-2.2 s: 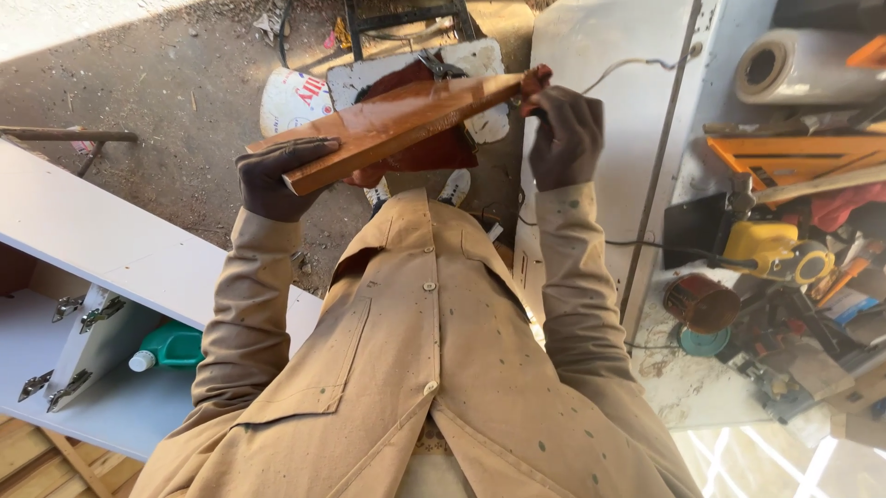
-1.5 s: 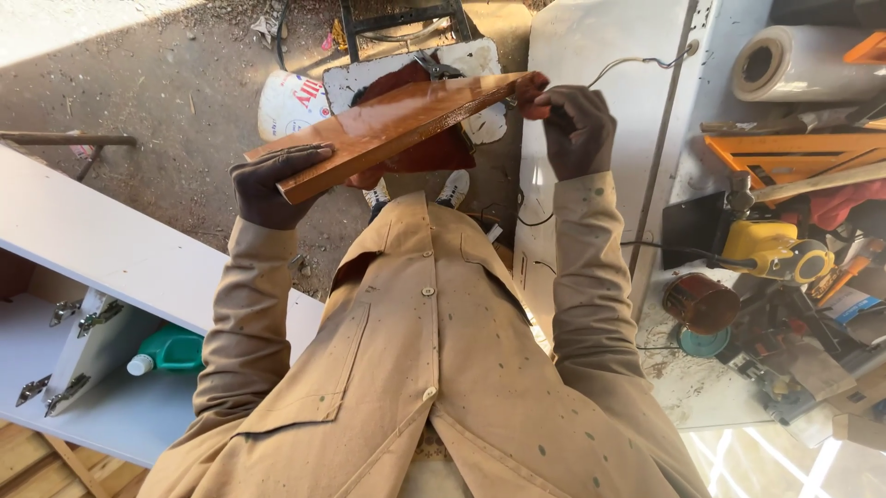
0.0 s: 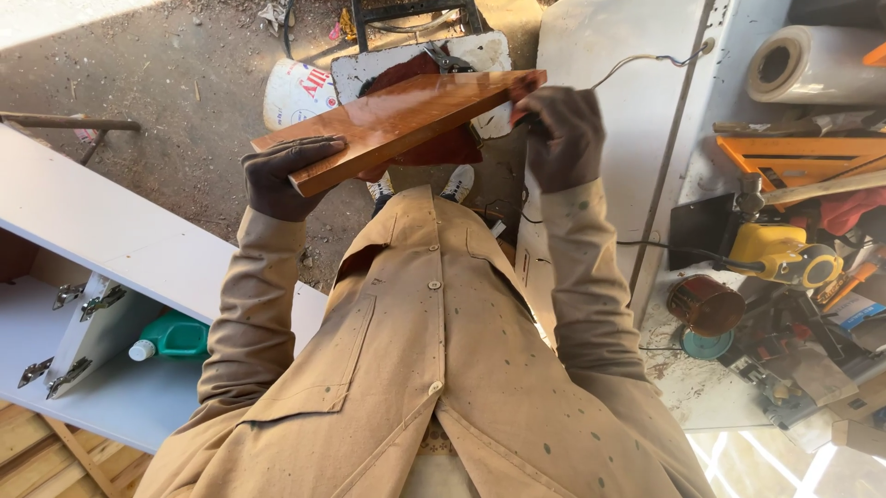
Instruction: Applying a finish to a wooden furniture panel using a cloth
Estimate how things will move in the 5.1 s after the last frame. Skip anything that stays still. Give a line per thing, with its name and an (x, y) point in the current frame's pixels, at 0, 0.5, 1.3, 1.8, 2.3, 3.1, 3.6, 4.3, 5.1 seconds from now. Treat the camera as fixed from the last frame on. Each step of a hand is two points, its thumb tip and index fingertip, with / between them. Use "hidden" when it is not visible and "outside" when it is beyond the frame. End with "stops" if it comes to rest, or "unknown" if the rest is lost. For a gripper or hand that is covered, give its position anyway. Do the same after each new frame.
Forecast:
glossy wooden panel: (399, 119) (394, 121) (366, 132) (369, 129) (373, 130) (383, 127) (398, 123) (409, 116) (369, 85)
reddish-orange finishing cloth: (523, 94) (520, 99) (522, 134) (415, 190) (367, 229) (409, 198) (462, 130) (402, 185) (582, 214)
left hand: (347, 167)/(338, 146) (349, 169)/(340, 156) (365, 194)/(360, 169) (379, 174)/(370, 157) (388, 163)/(388, 148) (397, 172)/(383, 151) (386, 162)/(376, 144) (389, 156)/(388, 132) (315, 114)/(277, 98)
right hand: (532, 110)/(516, 114) (529, 114)/(519, 114) (526, 146)/(529, 145) (424, 207)/(416, 204) (376, 247)/(376, 237) (410, 212)/(420, 202) (470, 143)/(463, 135) (426, 204)/(412, 195) (579, 225)/(592, 213)

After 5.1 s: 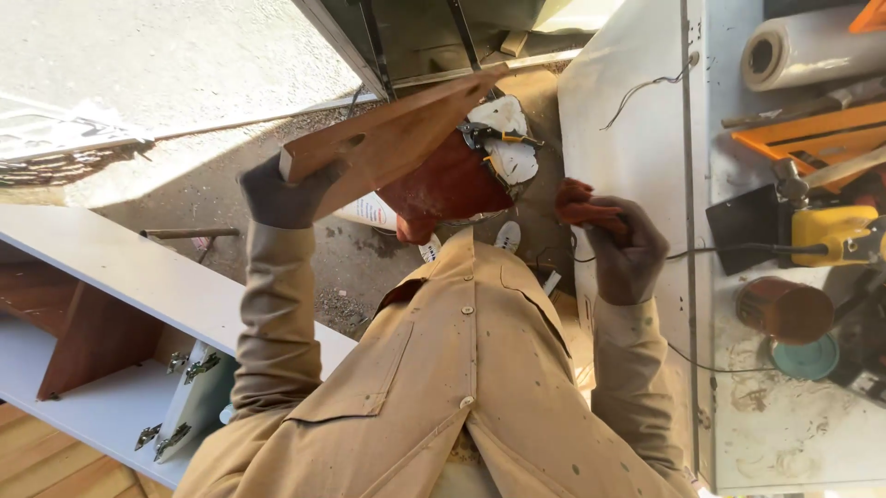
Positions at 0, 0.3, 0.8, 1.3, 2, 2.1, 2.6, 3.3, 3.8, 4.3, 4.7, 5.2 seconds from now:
glossy wooden panel: (388, 138) (437, 160) (441, 162) (426, 165) (413, 181) (404, 187) stops
reddish-orange finishing cloth: (581, 206) (640, 211) (673, 223) (740, 227) outside (875, 349) (806, 318) (808, 326) (824, 336) (797, 325) (821, 340) (841, 358)
left hand: (348, 166)/(320, 159) (416, 172)/(394, 157) (416, 181)/(402, 169) (416, 174)/(401, 166) (380, 236)/(355, 220) (366, 250)/(347, 226) (350, 260)/(329, 252) (353, 259)/(332, 246) (348, 265)/(319, 265) (350, 270)/(324, 261) (352, 269)/(330, 260) (361, 265)/(338, 251)
right hand: (582, 217)/(590, 202) (635, 225)/(651, 211) (667, 235)/(684, 223) (741, 248)/(767, 228) outside (881, 363)/outside (810, 329)/(823, 304) (823, 338)/(824, 320) (842, 347)/(851, 337) (817, 334)/(821, 326) (837, 358)/(849, 348) (853, 380)/(881, 371)

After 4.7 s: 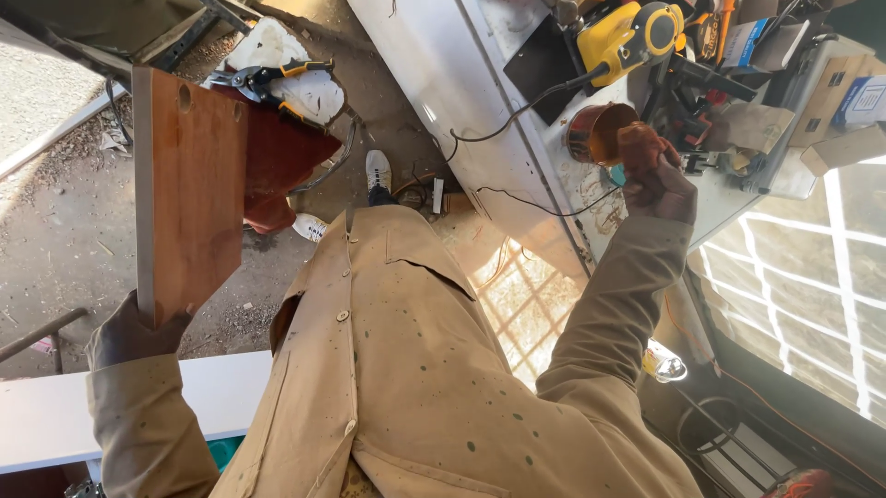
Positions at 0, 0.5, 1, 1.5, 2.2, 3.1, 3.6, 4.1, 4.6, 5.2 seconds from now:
glossy wooden panel: (188, 191) (187, 196) (153, 187) (156, 203) (174, 190) stops
reddish-orange finishing cloth: (641, 148) (655, 160) (354, 196) (157, 308) (146, 285) (190, 246) (178, 265) (185, 278) (149, 293) (181, 216)
left hand: (190, 310)/(157, 314) (197, 300)/(159, 300) (195, 265)/(168, 246) (221, 260)/(197, 221) (249, 236)/(200, 212) (248, 243)/(204, 217) (242, 243)/(197, 214) (261, 243)/(202, 208) (249, 241)/(197, 210) (250, 247)/(200, 212)
right hand: (656, 159)/(662, 145) (669, 175)/(684, 157) (370, 208)/(371, 178) (171, 317)/(152, 307) (158, 290)/(143, 279) (197, 255)/(193, 243) (185, 272)/(178, 256) (198, 285)/(182, 273) (161, 300)/(145, 291) (185, 222)/(179, 208)

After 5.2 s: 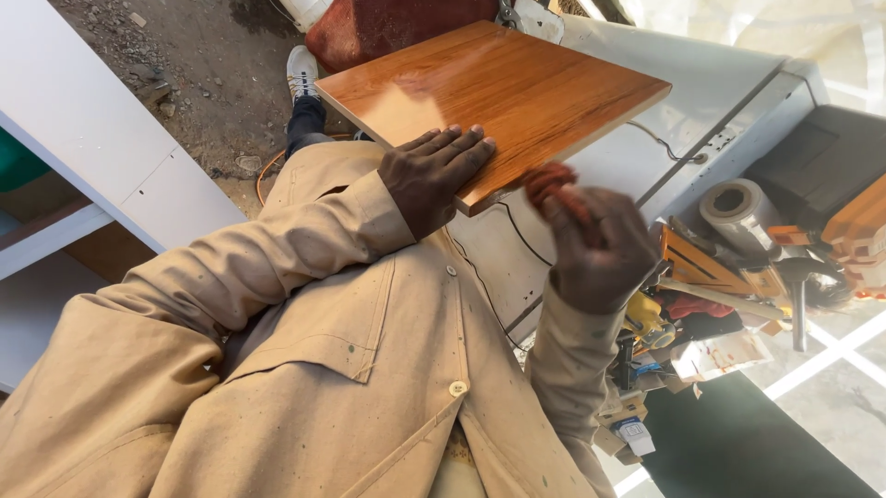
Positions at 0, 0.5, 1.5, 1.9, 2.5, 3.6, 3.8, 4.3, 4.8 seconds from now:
glossy wooden panel: (490, 102) (489, 103) (500, 107) (512, 110) (554, 144) (568, 125) (566, 129) (566, 133) (561, 136)
reddish-orange finishing cloth: (554, 190) (527, 211) (583, 190) (581, 189) (667, 392) (594, 358) (593, 355) (597, 369) (654, 360)
left hand: (455, 182)/(494, 142) (440, 190)/(487, 139) (453, 177)/(494, 137) (440, 184)/(488, 143) (474, 175)/(497, 154) (483, 162)/(497, 139) (485, 164)/(497, 140) (480, 167)/(496, 146) (467, 163)/(494, 144)
right hand: (546, 192)/(566, 191) (512, 216)/(530, 209) (572, 190)/(594, 189) (571, 184)/(587, 189) (672, 396)/(679, 398) (603, 361)/(602, 364) (602, 359)/(601, 359) (604, 382)/(605, 369) (668, 381)/(674, 373)

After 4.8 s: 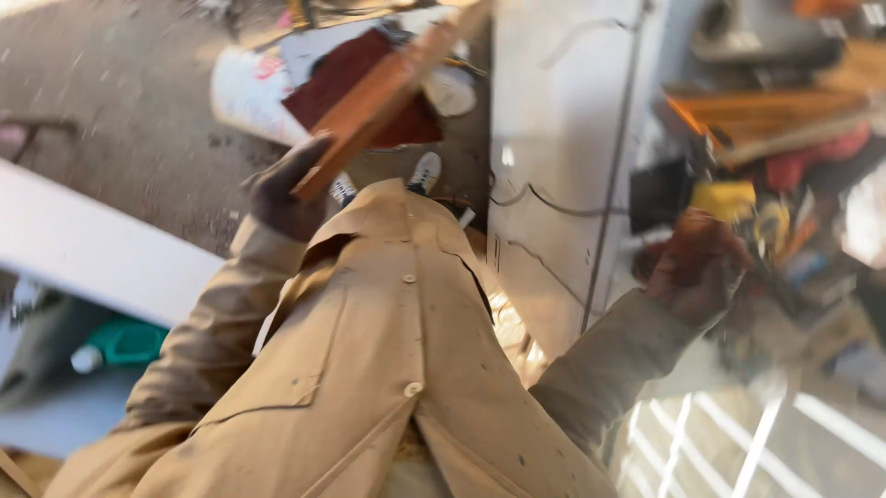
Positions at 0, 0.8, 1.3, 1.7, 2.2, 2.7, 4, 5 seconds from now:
glossy wooden panel: (388, 94) (342, 122) (340, 119) (334, 116) (328, 119) (325, 122) (353, 128) (344, 130)
reddish-orange finishing cloth: (696, 243) (435, 121) (430, 116) (393, 144) (380, 141) (497, 54) (526, 45) (459, 119)
left hand: (325, 168)/(327, 141) (340, 186)/(337, 163) (339, 186)/(335, 159) (328, 187)/(329, 159) (323, 194)/(326, 159) (321, 199)/(322, 162) (316, 200)/(327, 173) (343, 208)/(335, 172)
right hand: (726, 259)/(735, 244) (437, 127)/(441, 120) (430, 118)/(436, 117) (395, 146)/(398, 142) (376, 145)/(383, 141) (495, 56)/(504, 44) (533, 41)/(526, 37) (448, 115)/(450, 104)

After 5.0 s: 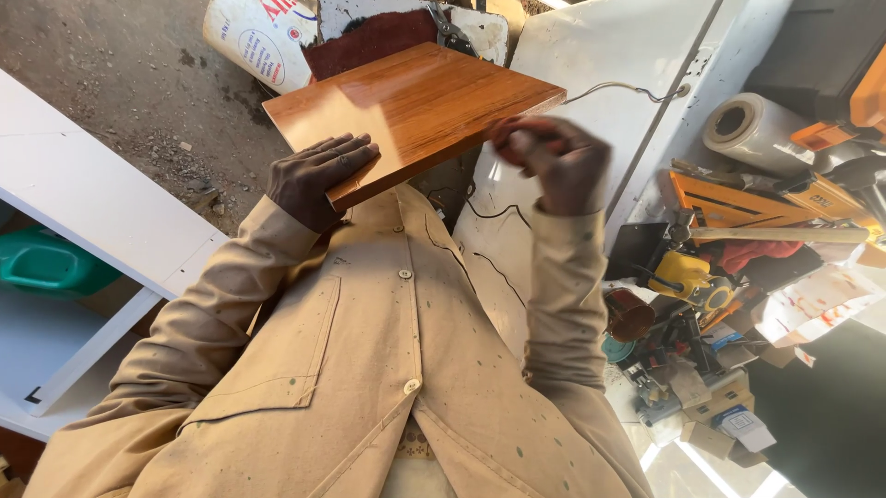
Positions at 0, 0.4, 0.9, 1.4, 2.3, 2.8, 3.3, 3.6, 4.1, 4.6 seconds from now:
glossy wooden panel: (410, 113) (395, 114) (391, 116) (398, 114) (385, 115) (346, 109) (361, 108) (377, 105) (395, 101) (404, 99)
reddish-orange finishing cloth: (519, 138) (519, 134) (529, 136) (422, 184) (455, 158) (409, 164) (437, 186) (464, 179) (459, 162) (513, 129)
left hand: (385, 190)/(385, 151) (377, 187)/(378, 155) (391, 191)/(390, 152) (411, 189)/(407, 150) (391, 174)/(396, 114) (405, 160)/(372, 101) (396, 167)/(375, 97) (403, 179)/(379, 88) (397, 172)/(383, 84) (375, 163)/(374, 75)
right hand: (510, 131)/(515, 121) (506, 128)/(513, 117) (517, 130)/(521, 119) (404, 191)/(409, 172) (450, 156)/(457, 133) (411, 157)/(412, 142) (448, 188)/(447, 161) (474, 178)/(475, 165) (454, 162)/(454, 153) (517, 132)/(519, 120)

